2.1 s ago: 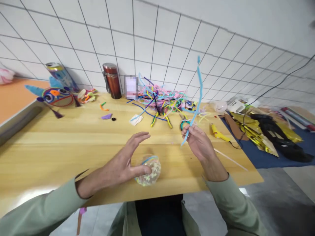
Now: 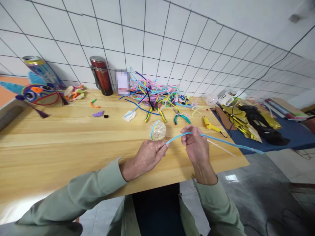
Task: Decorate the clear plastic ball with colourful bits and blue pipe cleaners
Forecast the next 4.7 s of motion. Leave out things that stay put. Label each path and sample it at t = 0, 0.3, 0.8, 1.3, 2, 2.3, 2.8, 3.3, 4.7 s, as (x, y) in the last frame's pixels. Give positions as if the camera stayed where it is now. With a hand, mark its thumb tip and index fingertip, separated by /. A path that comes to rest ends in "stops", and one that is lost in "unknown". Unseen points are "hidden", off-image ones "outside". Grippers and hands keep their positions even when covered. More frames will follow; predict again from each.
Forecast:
light blue pipe cleaner: (212, 138) (205, 129) (202, 143) (200, 143) (175, 156) (176, 154) (177, 156) (186, 154) (188, 144)
left hand: (167, 145)/(164, 155) (171, 150)/(166, 162) (174, 155)/(172, 166) (175, 164)/(168, 176) (181, 160)/(171, 172) (175, 151)/(174, 162) (176, 155)/(171, 168) (175, 154)/(171, 165) (174, 152)/(175, 163)
right hand: (194, 126)/(187, 129) (213, 126)/(205, 127) (220, 128)/(217, 130) (221, 118)/(221, 122) (179, 157)/(180, 163) (180, 154)/(177, 157) (179, 156)/(177, 158) (190, 153)/(191, 159) (178, 156)/(174, 151)

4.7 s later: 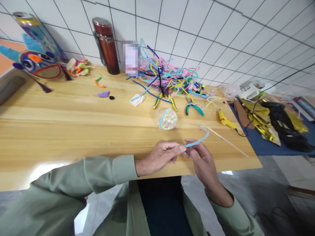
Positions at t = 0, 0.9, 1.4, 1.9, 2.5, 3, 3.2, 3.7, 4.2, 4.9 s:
clear plastic ball with colourful bits: (168, 119) (167, 119) (172, 118) (171, 118) (173, 123) (172, 121) (169, 119) (169, 123) (170, 122) (168, 120)
light blue pipe cleaner: (203, 139) (230, 112) (193, 108) (192, 109) (192, 109) (193, 109) (194, 108) (184, 104) stops
yellow hot glue gun: (225, 121) (225, 121) (225, 121) (225, 121) (225, 121) (225, 121) (225, 121) (225, 121) (222, 118) (216, 113)
left hand: (187, 147)/(185, 158) (166, 128)/(160, 106) (169, 129)/(169, 109) (170, 129)/(170, 107) (175, 136)/(173, 111) (175, 131)/(171, 110) (171, 129)/(171, 109) (171, 132)/(171, 112) (171, 131)/(171, 111) (170, 129)/(169, 110)
right hand: (189, 150)/(184, 144) (219, 125)/(218, 131) (184, 117)/(180, 114) (184, 115)/(181, 114) (182, 117)/(178, 115) (181, 117)/(178, 118) (186, 115)/(183, 118) (214, 119)/(212, 118) (227, 124)/(225, 117) (207, 122)/(206, 118)

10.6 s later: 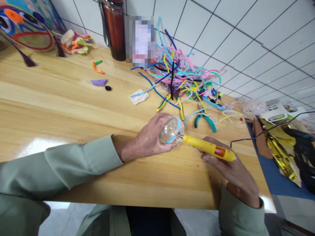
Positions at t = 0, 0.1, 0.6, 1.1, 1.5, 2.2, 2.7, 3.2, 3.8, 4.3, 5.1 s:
light blue pipe cleaner: (194, 112) (194, 112) (194, 112) (194, 112) (194, 112) (194, 112) (194, 112) (206, 117) (212, 113) (216, 107) (217, 107)
yellow hot glue gun: (207, 147) (207, 148) (209, 147) (209, 147) (211, 146) (237, 143) (239, 146) stops
right hand: (200, 155)/(200, 154) (200, 155)/(200, 154) (201, 154)/(200, 153) (202, 154)/(201, 152) (205, 154)/(204, 152) (239, 153)/(237, 145) (184, 133)/(185, 137) (196, 127)/(198, 129) (190, 129)/(192, 127) (186, 127)/(188, 127) (185, 128)/(187, 126)

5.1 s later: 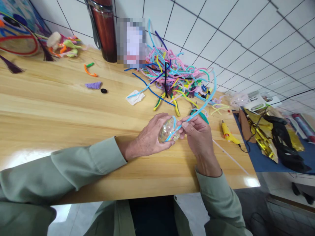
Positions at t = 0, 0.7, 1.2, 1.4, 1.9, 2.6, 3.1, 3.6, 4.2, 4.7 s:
light blue pipe cleaner: (207, 102) (206, 105) (207, 104) (206, 104) (204, 103) (202, 103) (195, 104) (185, 106) (181, 110) (178, 110)
right hand: (182, 123)/(183, 121) (180, 123)/(182, 122) (180, 123)/(182, 122) (180, 123)/(182, 123) (180, 124)/(181, 122) (179, 124)/(180, 124) (178, 124)/(179, 123) (177, 125)/(179, 122) (177, 125)/(182, 118) (177, 129)/(179, 122)

